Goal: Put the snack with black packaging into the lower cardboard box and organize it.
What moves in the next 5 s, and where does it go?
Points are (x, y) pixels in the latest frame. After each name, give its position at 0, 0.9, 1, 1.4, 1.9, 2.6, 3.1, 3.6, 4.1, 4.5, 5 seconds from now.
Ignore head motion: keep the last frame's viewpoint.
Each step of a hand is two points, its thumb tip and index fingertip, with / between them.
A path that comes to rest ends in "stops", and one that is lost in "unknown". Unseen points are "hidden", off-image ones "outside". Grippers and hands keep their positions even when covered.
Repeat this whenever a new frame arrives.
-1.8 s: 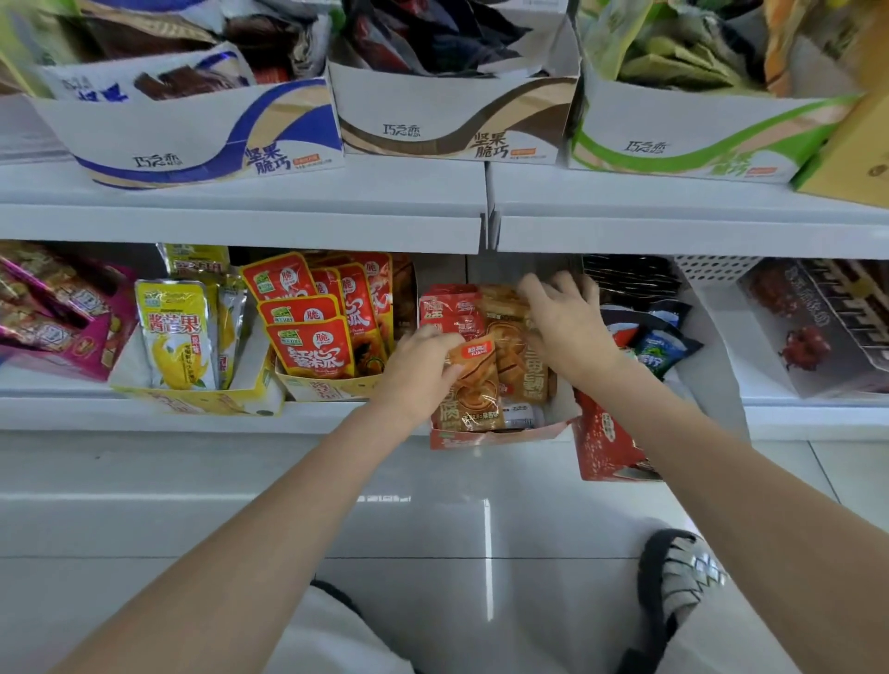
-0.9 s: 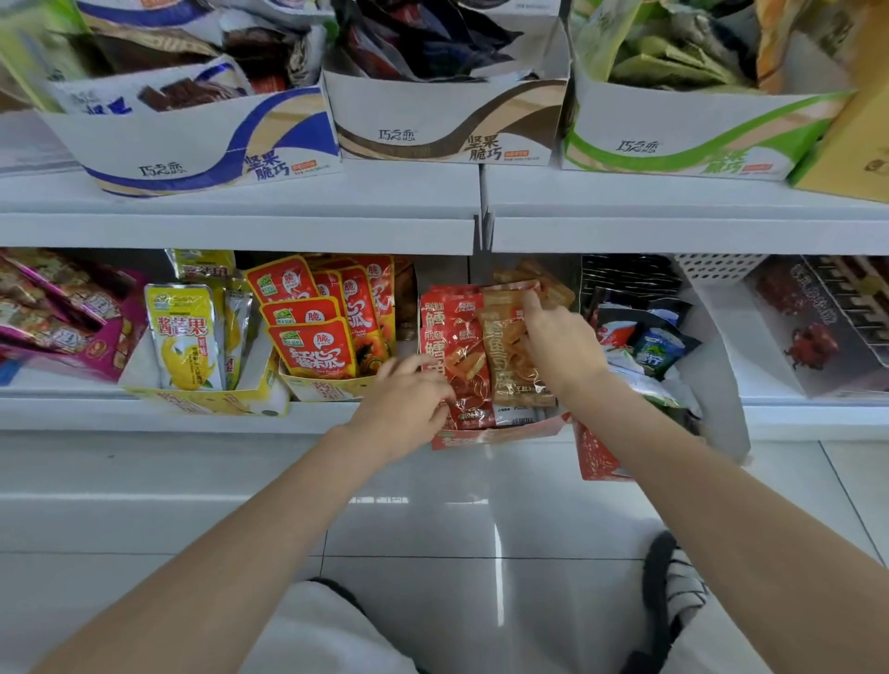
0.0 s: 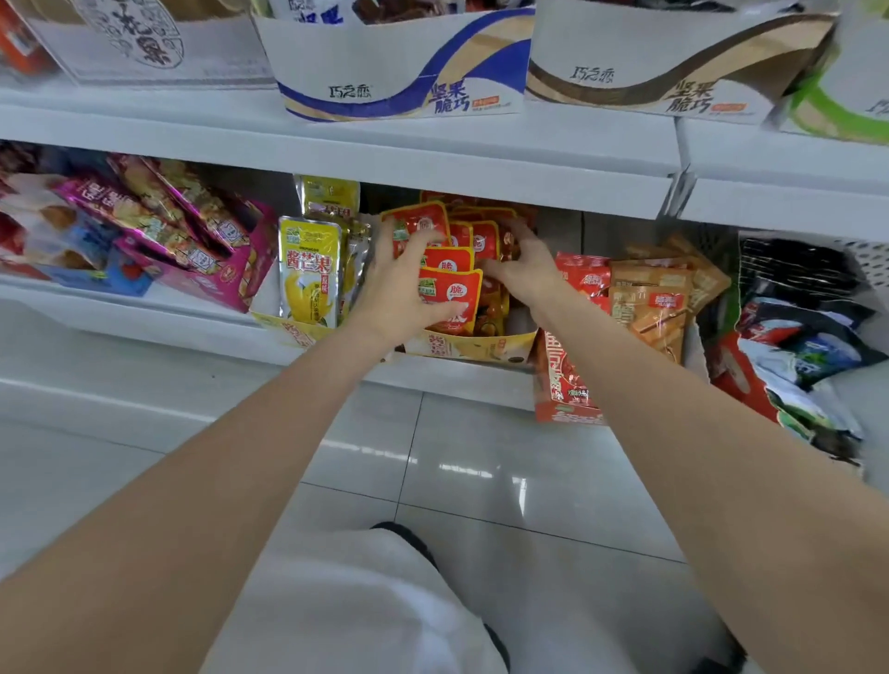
stack of red papaya packets: (442, 278) (462, 279) (458, 282) (474, 283) stops
left hand: (464, 304)/(439, 227) (467, 290)/(441, 198) (457, 303)/(428, 209) (511, 260)/(531, 172) (594, 87)/outside (611, 67)/outside (717, 18)/outside outside outside outside (770, 371)/(754, 346)
right hand: (466, 254)/(487, 222) (535, 285)/(572, 227) (562, 303)/(592, 241) (730, 280)/(758, 200) (633, 18)/outside outside outside outside outside outside outside

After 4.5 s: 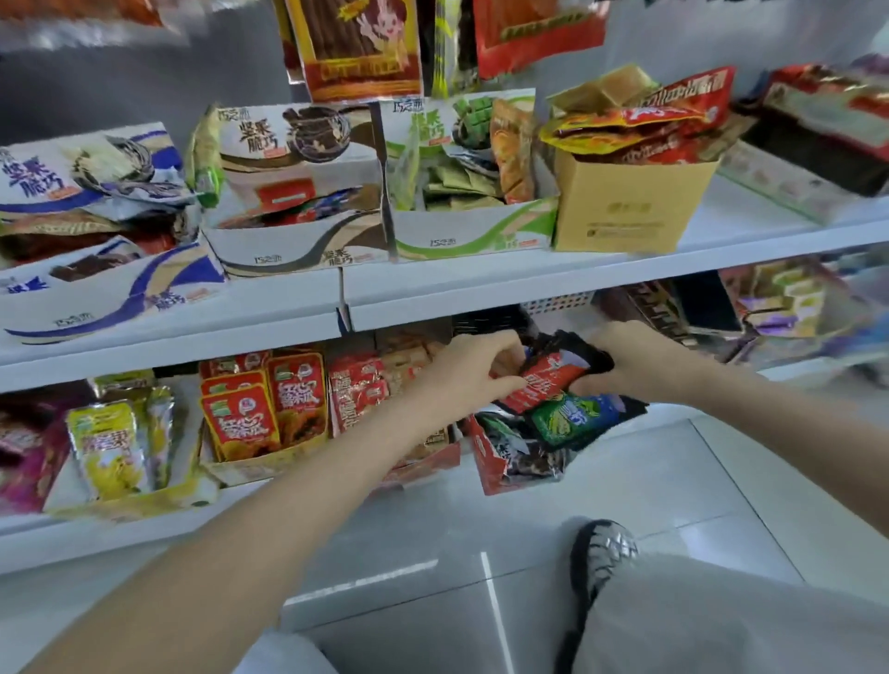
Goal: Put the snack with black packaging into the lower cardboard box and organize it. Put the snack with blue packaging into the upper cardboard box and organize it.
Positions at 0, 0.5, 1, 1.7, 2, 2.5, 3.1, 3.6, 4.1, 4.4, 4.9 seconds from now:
bunch of black cola candy packets: (572, 393) (534, 362) (499, 371) (502, 389) (489, 377) (509, 377) stops
black cola candy packet: (553, 378) (517, 353) (492, 367) (497, 382) (484, 374) hidden hidden hidden hidden hidden hidden
black cola candy packet: (313, 208) (313, 208) (313, 208) (313, 208) (313, 208) (313, 208) (313, 208) (304, 206) (378, 176) (358, 181) (418, 192)
left hand: (523, 381)/(517, 369) (483, 399)/(480, 383) (484, 397)/(479, 388) (485, 407)/(482, 401) (484, 402)/(483, 395) (481, 401)/(477, 374) (251, 304)/(260, 269) (242, 261)/(246, 224) (258, 250)/(263, 224) (320, 205)/(312, 217) (267, 201)/(245, 198)
right hand: (570, 389)/(582, 372) (548, 354)/(542, 338) (514, 347)/(509, 339) (524, 386)/(495, 372) (503, 368)/(494, 343) (549, 382)/(540, 337) (379, 284)/(365, 234) (315, 208)/(313, 207) (419, 135)/(405, 134) (391, 153)/(386, 152) (446, 175)/(448, 162)

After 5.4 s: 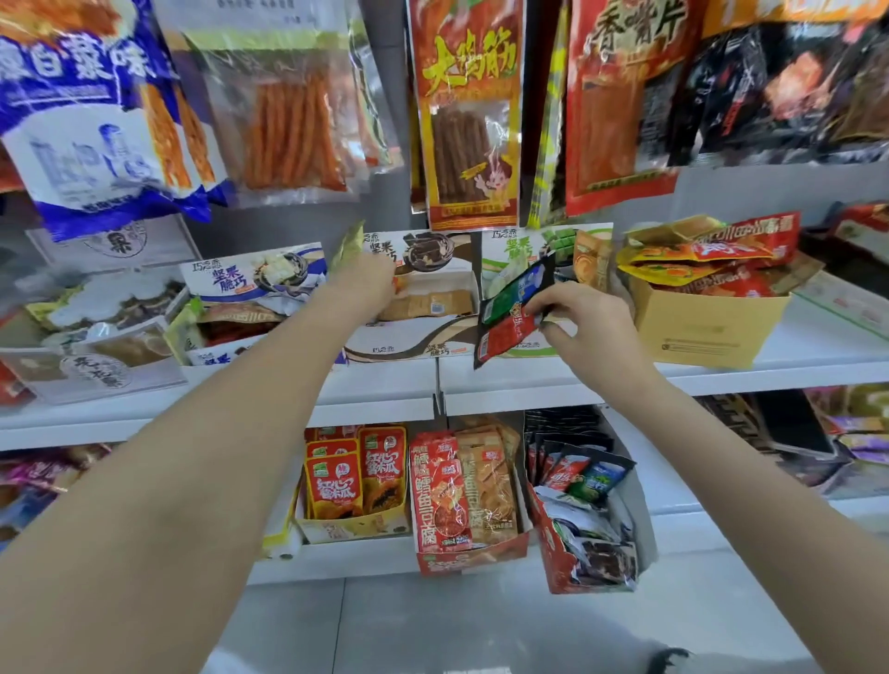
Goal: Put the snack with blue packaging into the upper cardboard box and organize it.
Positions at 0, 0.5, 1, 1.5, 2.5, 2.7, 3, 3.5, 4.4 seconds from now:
black cola candy packet: (513, 308) (491, 406) (395, 489) (581, 452) (585, 468) stops
red papaya snack packet: (393, 355) (386, 436) (354, 443) (422, 476) (428, 497) (389, 475) (363, 460) (351, 462) (373, 484)
left hand: (393, 279)/(381, 283) (379, 389)/(370, 364) (356, 416)/(353, 405) (421, 447)/(416, 446) (413, 473)/(417, 466) (326, 491)/(331, 462) (311, 501)/(322, 471) (300, 494)/(306, 477) (314, 502)/(314, 472)
right hand: (543, 317)/(524, 305) (482, 358)/(479, 363) (385, 446)/(390, 450) (570, 415)/(566, 403) (427, 488)/(427, 479) (390, 467)/(393, 448) (368, 447)/(375, 435) (363, 454)/(367, 442) (382, 478)/(396, 463)

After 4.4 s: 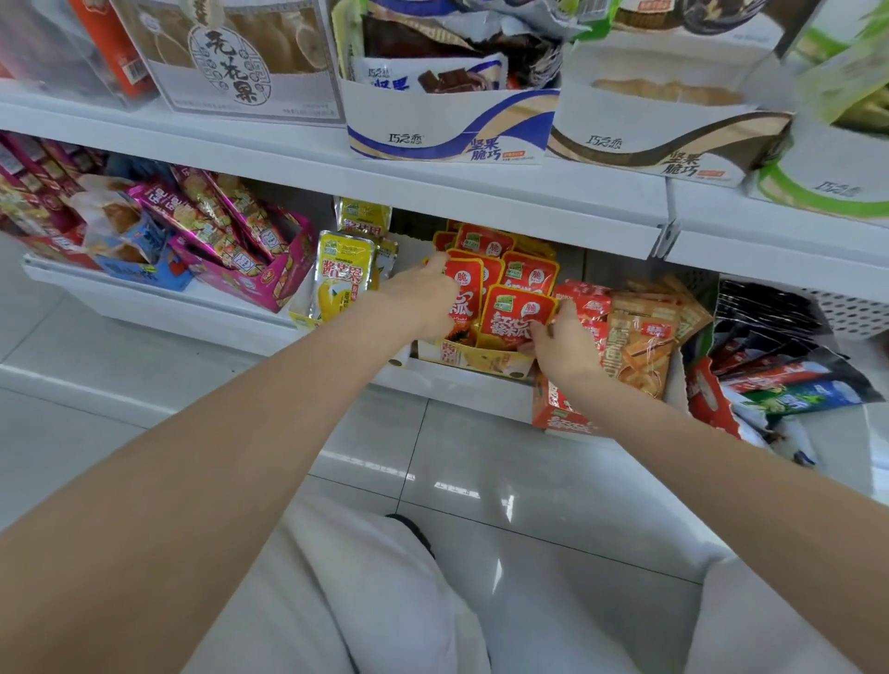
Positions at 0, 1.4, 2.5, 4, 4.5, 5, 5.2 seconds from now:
orange tofu snack packet: hidden hidden (647, 73) (691, 297) (757, 306) (708, 307) (732, 314)
orange tofu snack packets: (667, 92) (649, 79) (673, 84) (856, 343) (832, 346) (869, 377) outside
left hand: (456, 317)/(455, 285) (577, 133)/(587, 116) (605, 136)/(623, 80) (685, 279)/(699, 277) (747, 347)/(737, 333) (686, 263)/(689, 248) (699, 284)/(709, 271)
right hand: (531, 316)/(545, 305) (672, 71)/(675, 48) (685, 102)/(684, 75) outside (876, 279)/outside outside outside

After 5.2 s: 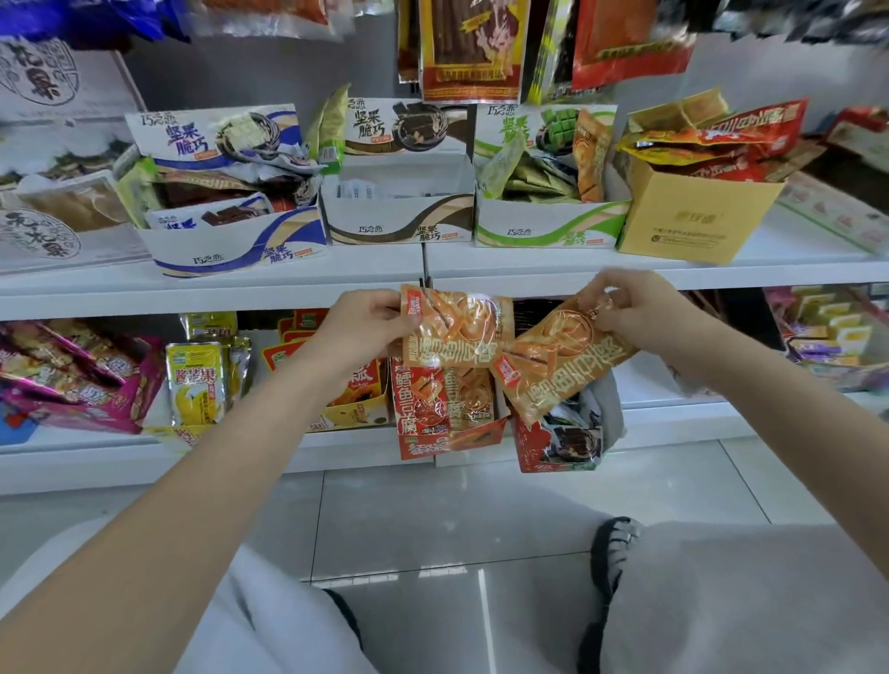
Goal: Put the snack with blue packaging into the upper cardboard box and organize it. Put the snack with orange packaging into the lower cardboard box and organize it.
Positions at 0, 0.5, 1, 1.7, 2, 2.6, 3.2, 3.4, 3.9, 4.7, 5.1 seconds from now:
orange tofu snack packet: (456, 328) (489, 313) (385, 300) (459, 374) hidden hidden hidden hidden hidden hidden hidden
orange tofu snack packets: (558, 359) (553, 338) (471, 318) (505, 359) (453, 379) (458, 380) (459, 377) (472, 374) stops
green and white chocolate packets: (562, 409) (562, 409) (562, 409) hidden hidden hidden hidden hidden (538, 390) (602, 323) (558, 281)
left hand: (422, 314)/(430, 304) (436, 317)/(441, 303) (357, 315)/(354, 296) (418, 421)/(415, 383) (413, 429)/(411, 415) (412, 437)/(413, 422) (417, 431)/(415, 423) (445, 413)/(448, 398) (522, 432)/(539, 403) (539, 388)/(541, 337) (530, 281)/(506, 259)
right hand: (598, 318)/(579, 311) (556, 258)/(538, 296) (504, 300)/(493, 245) (516, 329)/(516, 304) (456, 357)/(451, 342) (487, 363)/(464, 329) (493, 374)/(472, 343) (567, 383)/(548, 347) (540, 432)/(543, 377) (611, 346)/(617, 348) (571, 264)/(548, 272)

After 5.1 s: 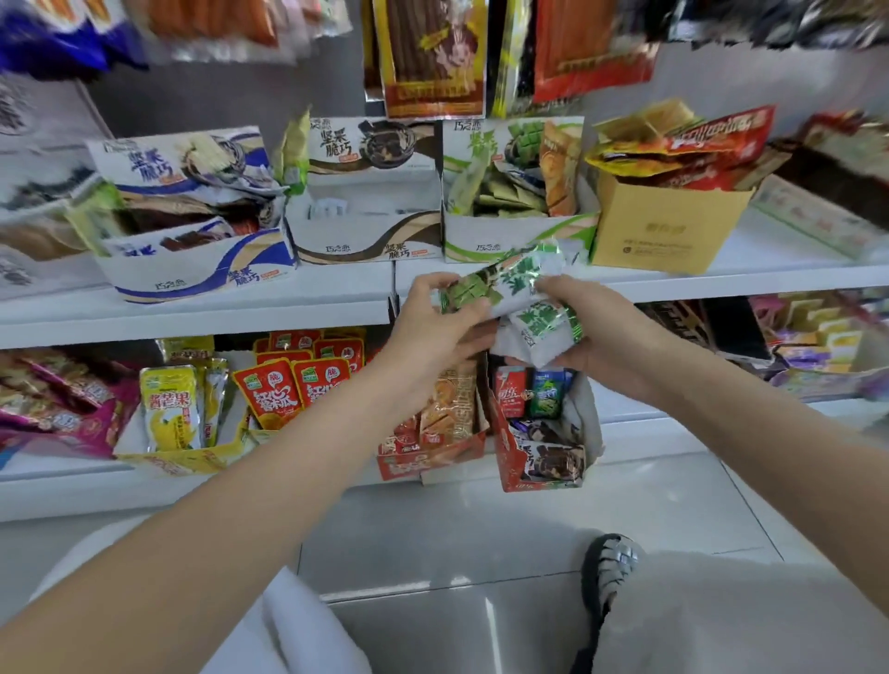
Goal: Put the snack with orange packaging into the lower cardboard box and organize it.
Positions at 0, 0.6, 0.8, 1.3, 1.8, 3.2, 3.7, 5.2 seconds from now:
green and white chocolate packets: (521, 299) (438, 222) (506, 172) (604, 172) (583, 130) hidden (491, 179) (491, 179)
light green snack packet: hidden hidden hidden (506, 188) (466, 134) (441, 149) (716, 133) (647, 124)
light green snack packet: hidden hidden hidden hidden hidden (529, 183) (671, 161) (629, 138)
left hand: (489, 300)/(467, 277) (388, 251)/(392, 258) (416, 247)/(426, 231) (473, 209)/(508, 180) (429, 128)/(425, 130) (453, 93)/(467, 74) (616, 110)/(643, 106) (642, 176)/(634, 143)
right hand: (530, 281)/(509, 290) (412, 223)/(411, 235) (478, 180)/(488, 178) (582, 182)/(589, 175) (576, 152)/(595, 93) (553, 164)/(547, 173) (713, 146)/(725, 143) (667, 137)/(665, 126)

